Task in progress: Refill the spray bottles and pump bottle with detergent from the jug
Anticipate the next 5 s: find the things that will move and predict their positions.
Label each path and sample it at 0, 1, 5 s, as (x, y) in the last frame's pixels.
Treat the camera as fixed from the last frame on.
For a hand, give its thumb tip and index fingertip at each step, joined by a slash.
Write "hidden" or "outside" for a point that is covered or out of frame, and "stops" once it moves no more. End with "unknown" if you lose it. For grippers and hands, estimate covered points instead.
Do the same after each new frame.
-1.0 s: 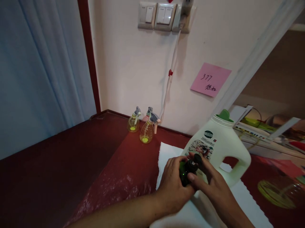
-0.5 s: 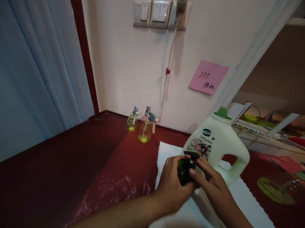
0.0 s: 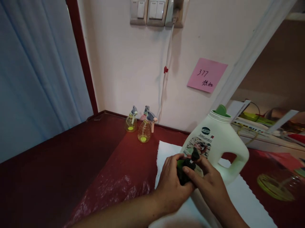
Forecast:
dark green pump bottle: (183, 172) (181, 172) outside
black pump head: (194, 156) (196, 158) outside

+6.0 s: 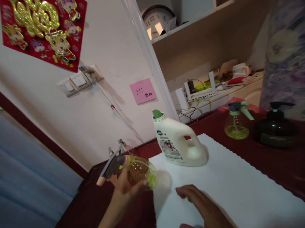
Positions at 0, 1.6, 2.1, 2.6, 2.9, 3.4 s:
ribbed yellow spray bottle: (142, 173) (178, 212) (182, 213) (181, 211) (184, 211) (185, 199)
gray and peach spray head with tube: (113, 166) hidden (46, 211) (104, 195) (117, 192) (125, 194)
right hand: (182, 226)/(175, 187) outside/(171, 187) outside/(174, 186) outside/(175, 183) outside/(176, 184) (188, 220)/(180, 177)

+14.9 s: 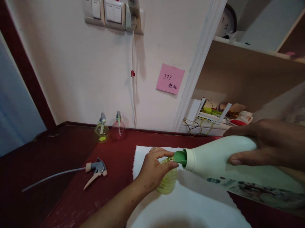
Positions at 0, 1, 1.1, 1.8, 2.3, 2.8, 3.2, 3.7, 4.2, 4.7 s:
ribbed yellow spray bottle: (166, 178) (166, 177) (166, 178) (169, 174) (172, 173) (172, 173) (172, 173) (168, 173) stops
gray and peach spray head with tube: (98, 167) (98, 167) (98, 167) (98, 167) (98, 167) (98, 167) (98, 167) (98, 167) (97, 168) (107, 130)
white detergent jug with green spout: (235, 167) (234, 167) (235, 167) (250, 187) (209, 143) (187, 142) stops
left hand: (177, 164)/(176, 156) (178, 164)/(177, 155) (178, 163)/(177, 155) (176, 160)/(175, 153) (174, 151)/(169, 146) (161, 138)/(161, 138) (150, 124)/(147, 135) (127, 112)/(123, 124) (89, 176)/(100, 164) (111, 136)/(110, 130)
right hand: (232, 160)/(226, 151) (226, 157)/(227, 149) (226, 157)/(227, 147) (235, 158)/(229, 153) (225, 130)/(219, 128) (201, 135)/(199, 136) (210, 147)/(214, 138) (164, 186)/(174, 156) (162, 185)/(169, 158) (163, 185)/(168, 158)

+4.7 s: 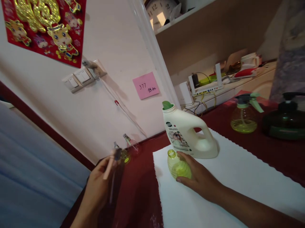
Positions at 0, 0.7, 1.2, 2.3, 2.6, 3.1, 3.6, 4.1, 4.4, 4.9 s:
ribbed yellow spray bottle: (179, 167) (178, 166) (178, 164) (179, 165) (179, 165) (180, 166) (182, 167) (178, 171) (174, 175) (173, 166)
gray and peach spray head with tube: (116, 156) (133, 120) (165, 147) (165, 146) (165, 145) (165, 148) (169, 148) (172, 149) (169, 154) (166, 152)
left hand: (118, 160)/(118, 156) (143, 123)/(136, 119) (171, 147)/(167, 145) (170, 150)/(166, 148) (171, 149)/(168, 149) (170, 153)/(165, 148) (172, 153)/(169, 148) (171, 153)/(172, 146) (175, 158)/(171, 148) (181, 162)/(173, 150)
right hand: (179, 177)/(176, 152) (180, 178)/(176, 152) (179, 179)/(175, 151) (179, 178)/(176, 151) (179, 179)/(175, 151) (179, 179)/(175, 151) (180, 178)/(176, 151) (185, 155)/(174, 140) (173, 151)/(161, 153) (166, 152)/(161, 152)

